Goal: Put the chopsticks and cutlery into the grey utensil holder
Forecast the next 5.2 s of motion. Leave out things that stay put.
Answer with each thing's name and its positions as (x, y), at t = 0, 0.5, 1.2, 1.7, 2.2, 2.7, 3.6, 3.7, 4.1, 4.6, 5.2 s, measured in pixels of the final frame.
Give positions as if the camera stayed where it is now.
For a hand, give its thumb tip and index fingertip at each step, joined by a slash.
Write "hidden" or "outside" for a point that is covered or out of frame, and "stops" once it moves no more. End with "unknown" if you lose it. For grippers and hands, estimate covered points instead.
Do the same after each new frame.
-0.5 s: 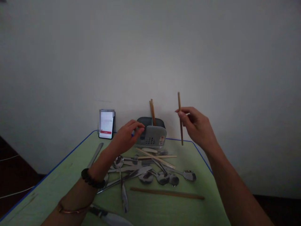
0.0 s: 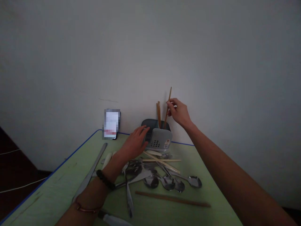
wooden chopstick: (167, 110) (160, 119) hidden hidden hidden hidden hidden hidden hidden hidden hidden
white-handled fork: (159, 154) (159, 154) (159, 154) (159, 154) (159, 154) hidden hidden hidden (164, 159) (167, 156) (169, 156)
left hand: (146, 140)/(149, 128) (146, 142)/(150, 128) (147, 158)/(147, 154) (148, 160)/(147, 156) (138, 163)/(140, 154) (135, 164)/(134, 151) (131, 166)/(133, 159) (131, 166)/(135, 160) (133, 156)/(134, 156) (144, 165)/(144, 161) (139, 176)/(139, 171)
right hand: (167, 101)/(166, 103) (160, 119)/(160, 118) (167, 192)/(161, 186) (163, 192)/(158, 188) (165, 187)/(163, 185) (154, 170)/(154, 155) (161, 165)/(159, 162) (164, 165)/(161, 160) (165, 166)/(163, 158) (169, 171)/(166, 157) (167, 182)/(162, 164)

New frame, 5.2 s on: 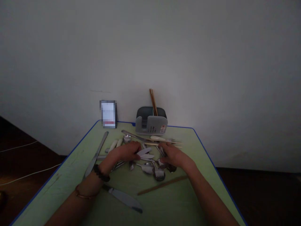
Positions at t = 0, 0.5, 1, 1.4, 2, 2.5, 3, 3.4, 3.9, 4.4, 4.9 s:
steel table knife: (96, 155) (96, 155) (96, 155) (96, 155) (96, 155) (90, 146) (97, 148) (95, 154) stops
steel table knife: hidden hidden hidden hidden (131, 156) (131, 156) (134, 159) (134, 173) (124, 179) stops
steel table knife: hidden (135, 150) (134, 143) (135, 147) (126, 154) (126, 154) (126, 154) (131, 153) (131, 149) (135, 143) (142, 140)
left hand: (138, 157)/(138, 153) (139, 150)/(140, 147) (142, 143)/(144, 136) (141, 149)/(147, 134) (131, 143)/(132, 138) (102, 141)/(103, 137) (115, 140)/(114, 136) (129, 156)/(132, 151) (132, 150)/(133, 148) (137, 144)/(139, 143) (143, 142)/(146, 142)
right hand: (163, 160)/(158, 146) (167, 158)/(162, 149) (167, 150)/(165, 143) (171, 150)/(169, 150) (169, 153)/(168, 153) (159, 150)/(154, 142) (157, 158)/(157, 154) (153, 181)/(153, 178) (142, 194)/(145, 182) (155, 187)/(154, 189) (158, 183)/(158, 184)

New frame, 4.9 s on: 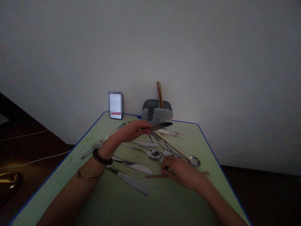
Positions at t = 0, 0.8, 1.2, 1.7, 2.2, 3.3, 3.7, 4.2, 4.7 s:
long brown wooden chopstick: (177, 175) (177, 175) (177, 175) (177, 175) (177, 175) (179, 136) (167, 124) (171, 128) (175, 123)
steel table knife: (149, 129) (140, 140) (140, 143) (140, 143) hidden hidden hidden hidden hidden
left hand: (150, 131)/(153, 132) (152, 139)/(155, 139) (151, 139)/(151, 140) (150, 140)/(150, 140) (148, 143)/(154, 138) (152, 125)/(156, 121) (151, 121)/(150, 121) (150, 114)/(151, 115) (147, 116)/(148, 118)
right hand: (163, 169)/(163, 170) (170, 147)/(170, 146) (173, 146)/(172, 146) (173, 147)/(172, 147) (170, 148)/(169, 142) (175, 136)/(171, 138) (166, 128)/(162, 131) (167, 129)/(169, 133) (174, 124)/(171, 126)

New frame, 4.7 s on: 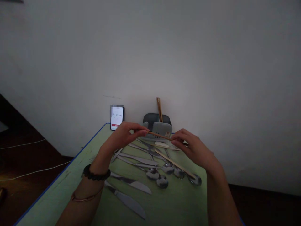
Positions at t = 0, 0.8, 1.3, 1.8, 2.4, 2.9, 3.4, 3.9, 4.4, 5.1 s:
long brown wooden chopstick: (173, 140) (187, 122) (164, 109) (160, 114) hidden hidden hidden hidden hidden hidden
white-handled fork: (168, 146) (168, 146) (168, 146) (168, 146) (168, 146) (168, 146) (170, 159) (173, 157) (173, 156) (174, 160)
left hand: (147, 132)/(148, 133) (152, 134)/(153, 133) (146, 133)/(147, 119) (145, 133)/(147, 119) (144, 134)/(146, 119) (150, 147)/(151, 143) (148, 159)/(153, 152) (148, 163)/(152, 154) (145, 166)/(152, 154) (144, 163)/(146, 160)
right hand: (172, 141)/(170, 142) (188, 119)/(185, 119) (161, 111)/(162, 113) (158, 116)/(161, 118) (169, 124)/(168, 120) (168, 157)/(167, 146) (173, 165)/(169, 159) (176, 155)/(173, 146) (169, 161)/(167, 153) (172, 151)/(171, 143)

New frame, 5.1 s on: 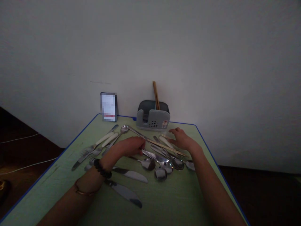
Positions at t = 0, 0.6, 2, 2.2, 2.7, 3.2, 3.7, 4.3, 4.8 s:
pale disposable chopsticks: (159, 144) (162, 146) (164, 138) (164, 136) (165, 136) (163, 136) (163, 137) (161, 134) (171, 123)
round steel spoon: (150, 155) (143, 143) (146, 149) stops
left hand: (140, 153)/(142, 149) (134, 137)/(132, 137) (139, 131)/(138, 132) (138, 125)/(137, 126) (138, 122)/(136, 120) (140, 121)/(140, 121) (141, 121)/(139, 121) (142, 119)/(141, 120) (149, 133)/(151, 136)
right hand: (169, 139)/(168, 132) (172, 152)/(169, 145) (171, 139)/(174, 144) (174, 139)/(175, 144) (174, 142)/(174, 144) (172, 147)/(171, 147) (170, 146)/(169, 147) (160, 137)/(158, 140) (161, 128)/(161, 125)

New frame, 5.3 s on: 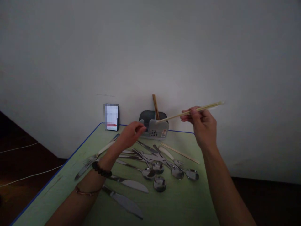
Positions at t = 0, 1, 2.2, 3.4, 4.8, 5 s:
pale disposable chopsticks: (190, 113) (156, 111) hidden hidden hidden hidden
pale disposable chopsticks: (180, 153) (180, 153) (176, 154) (162, 133) (159, 144) (165, 139)
left hand: (146, 127)/(145, 130) (159, 111)/(157, 110) (149, 154)/(150, 149) (156, 124)/(156, 124) (158, 129)/(157, 129) (158, 127)/(157, 127)
right hand: (191, 108)/(188, 110) (160, 112)/(160, 113) (174, 152)/(172, 152) (161, 133)/(161, 138) (159, 138)/(160, 141) (163, 135)/(163, 138)

